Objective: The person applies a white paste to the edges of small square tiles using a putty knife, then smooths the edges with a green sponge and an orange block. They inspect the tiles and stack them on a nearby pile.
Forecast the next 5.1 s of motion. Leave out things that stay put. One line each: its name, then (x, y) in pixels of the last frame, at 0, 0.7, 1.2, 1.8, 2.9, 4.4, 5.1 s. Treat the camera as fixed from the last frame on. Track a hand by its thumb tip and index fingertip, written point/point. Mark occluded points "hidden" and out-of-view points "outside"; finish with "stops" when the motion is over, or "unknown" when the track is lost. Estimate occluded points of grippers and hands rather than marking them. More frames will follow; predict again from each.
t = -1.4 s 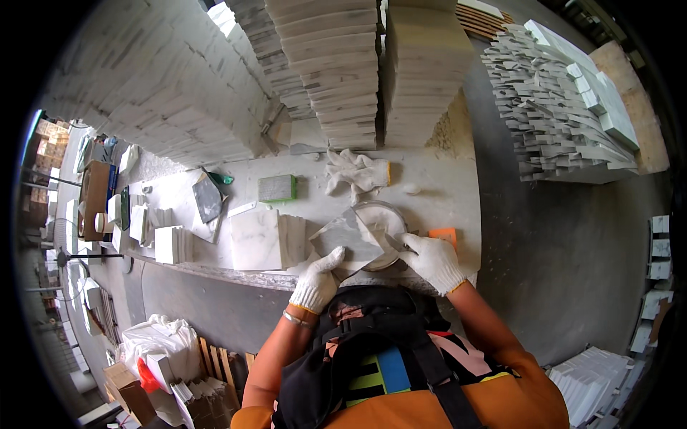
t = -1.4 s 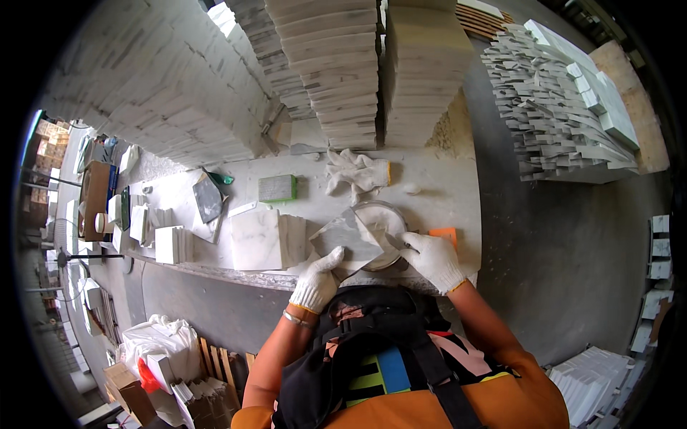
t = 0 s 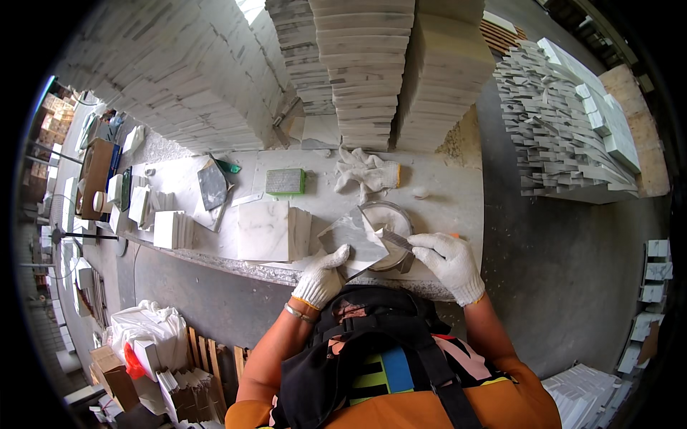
metal putty blade: (398, 240) (400, 245) (409, 233) (403, 235) (403, 235) (403, 235) (412, 231)
small whitish glue bottle: (421, 193) (421, 193) (421, 193) (423, 194) (414, 242) (429, 192) (422, 192)
right hand: (418, 252)/(415, 240) (419, 252)/(414, 244) (413, 236)/(414, 231) (412, 209)/(416, 194) (411, 253)/(407, 234) (427, 201)/(431, 186) (418, 240)/(420, 227)

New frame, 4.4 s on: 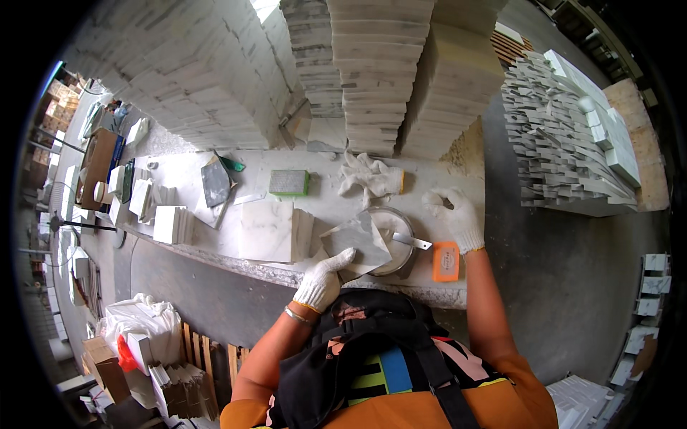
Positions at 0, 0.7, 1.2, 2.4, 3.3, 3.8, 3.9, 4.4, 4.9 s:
gray square marble tile: (355, 246) (354, 245) (350, 244) (276, 238) (287, 235) (289, 234) (289, 233) stops
metal putty blade: (412, 241) (415, 238) (405, 241) (395, 261) (266, 225) (266, 252) (268, 250) (270, 244) (274, 250)
left hand: (348, 252)/(354, 245) (349, 250)/(347, 238) (352, 250)/(353, 238) (264, 244)/(263, 205) (281, 267)/(277, 201) (284, 268)/(278, 202) (284, 268)/(277, 202) (286, 265)/(278, 203) (289, 262)/(281, 201)
right hand: (429, 208)/(433, 193) (419, 247)/(421, 233) (416, 248)/(409, 240) (421, 266)/(422, 259) (323, 244)/(323, 227) (320, 272)/(318, 255) (323, 271)/(321, 253) (318, 261)/(315, 249) (313, 264)/(312, 251)

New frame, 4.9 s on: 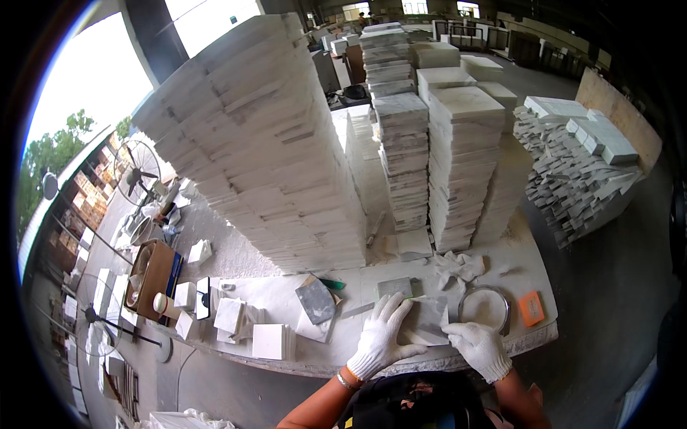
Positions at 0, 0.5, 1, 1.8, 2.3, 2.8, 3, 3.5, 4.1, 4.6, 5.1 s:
metal putty blade: (433, 329) (485, 318) (484, 321) (490, 324) stops
orange sanding block: (531, 308) (531, 308) (531, 308) (524, 306) (532, 303) (465, 321) (456, 321) (455, 307) (450, 322) (458, 319) (456, 313)
left hand: (422, 348)/(409, 299) (420, 359)/(414, 305) (439, 368)/(453, 327) (424, 349)/(428, 299) (430, 352)/(432, 297) (422, 355)/(425, 306) (427, 358)/(429, 311) stops
right hand: (451, 338)/(448, 329) (496, 329)/(493, 320) (487, 328)/(487, 323) (519, 319)/(531, 293) (527, 306)/(541, 288) (468, 329)/(468, 303) (455, 327)/(462, 300) (455, 319)/(465, 294) (448, 336)/(463, 299) (457, 324)/(460, 302) (455, 323)/(462, 298)

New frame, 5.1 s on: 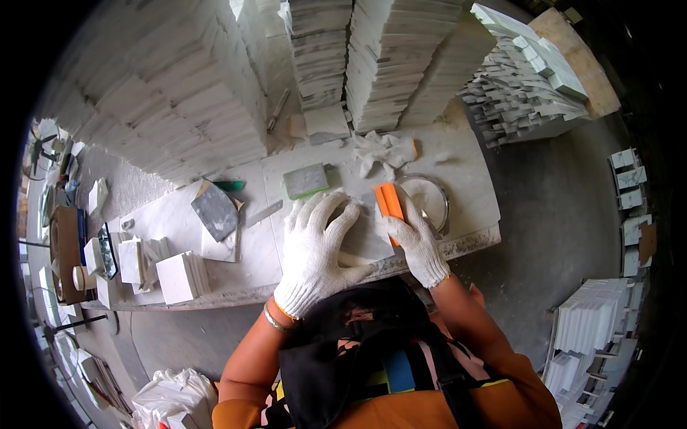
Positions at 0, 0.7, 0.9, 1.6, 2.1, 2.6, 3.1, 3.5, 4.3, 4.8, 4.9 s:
metal putty blade: (428, 223) (428, 223) (428, 223) (428, 223) (428, 223) (428, 223) (428, 223) (429, 222) (415, 210) (358, 223) (361, 238)
orange sanding block: (390, 210) (398, 230) (388, 210) (469, 192) stops
left hand: (362, 266)/(355, 207) (361, 269)/(354, 207) (362, 267)/(356, 208) (360, 270)/(352, 208) (357, 267)/(345, 201) (361, 265)/(347, 197) (358, 267)/(345, 199) (357, 268)/(345, 202) (352, 272)/(326, 202) (355, 271)/(314, 201) (356, 270)/(315, 202)
right hand: (389, 224)/(394, 191) (401, 235)/(394, 202) (391, 220)/(389, 195) (466, 193)/(471, 176) (416, 225)/(405, 198) (414, 256)/(399, 238) (426, 239)/(418, 227) (424, 232)/(432, 217) (437, 224)/(433, 222) (387, 231)/(379, 216) (391, 240)/(382, 227)

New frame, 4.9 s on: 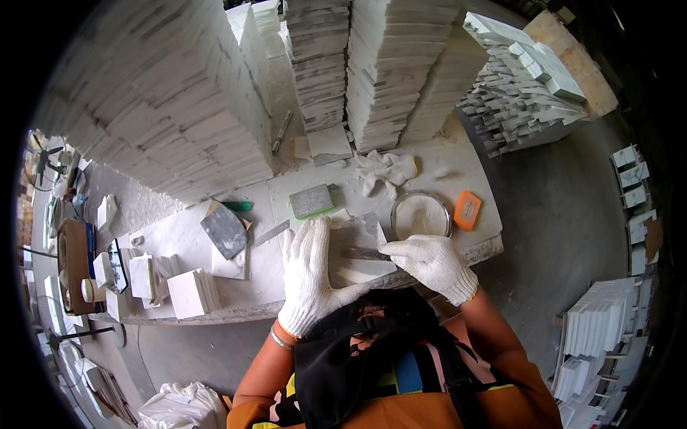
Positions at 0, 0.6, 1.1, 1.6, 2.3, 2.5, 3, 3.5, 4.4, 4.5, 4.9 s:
gray square marble tile: (359, 251) (361, 249) (369, 234) (329, 241) (352, 247) (347, 255) (355, 257) (352, 254) (347, 249) (343, 246) (350, 249)
metal putty blade: (366, 254) (421, 243) (423, 226) (412, 216) (372, 234) (314, 240) (305, 255) (298, 246) (375, 264) (396, 237) (374, 209)
left hand: (362, 285)/(322, 221) (370, 281)/(343, 213) (376, 264)/(354, 192) (294, 236)/(344, 208) (346, 271)/(346, 234) (339, 264)/(344, 228) (340, 250)/(341, 229) (339, 259)/(338, 218) (348, 255)/(344, 229) (347, 254)/(345, 217) (349, 249)/(337, 187)
right hand: (395, 256)/(386, 243) (435, 254)/(428, 239) (435, 244)/(430, 223) (426, 237)/(418, 219) (398, 223)/(394, 214) (350, 229)/(333, 213) (340, 244)/(318, 232) (335, 231)/(312, 218) (410, 247)/(391, 241) (427, 229)/(411, 214) (405, 213)/(392, 203)

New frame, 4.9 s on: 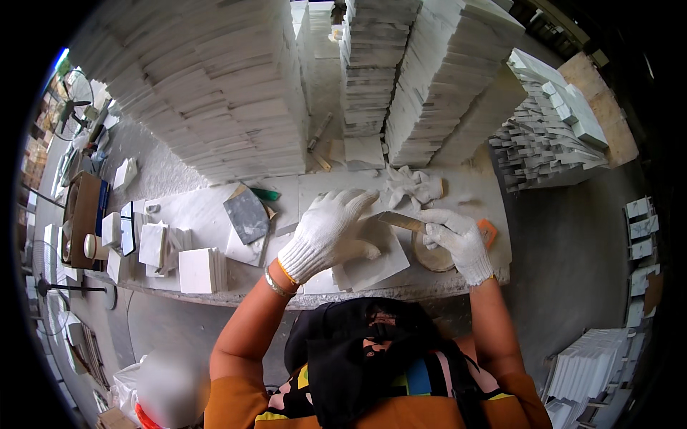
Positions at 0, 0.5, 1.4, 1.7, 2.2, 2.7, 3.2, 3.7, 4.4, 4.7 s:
metal putty blade: (403, 221) (370, 226) (372, 225) (374, 232) (378, 226) (375, 247) (374, 248) (375, 245) (379, 248) (355, 267)
left hand: (373, 254)/(372, 193) (368, 282)/(335, 221) (365, 279)/(335, 223) (367, 278)/(335, 223) (373, 291)/(342, 225) (371, 289)/(343, 226) (372, 287)/(342, 225) (373, 287)/(343, 224) (382, 295)/(324, 216) (343, 260)/(287, 217)
right hand: (431, 229)/(420, 218) (397, 229)/(391, 219) (398, 230)/(388, 216) (400, 242)/(392, 228) (402, 244)/(397, 228) (402, 259)/(394, 245) (403, 258)/(395, 245) (400, 252)/(393, 240) (398, 281)/(395, 248) (379, 299)/(373, 257)

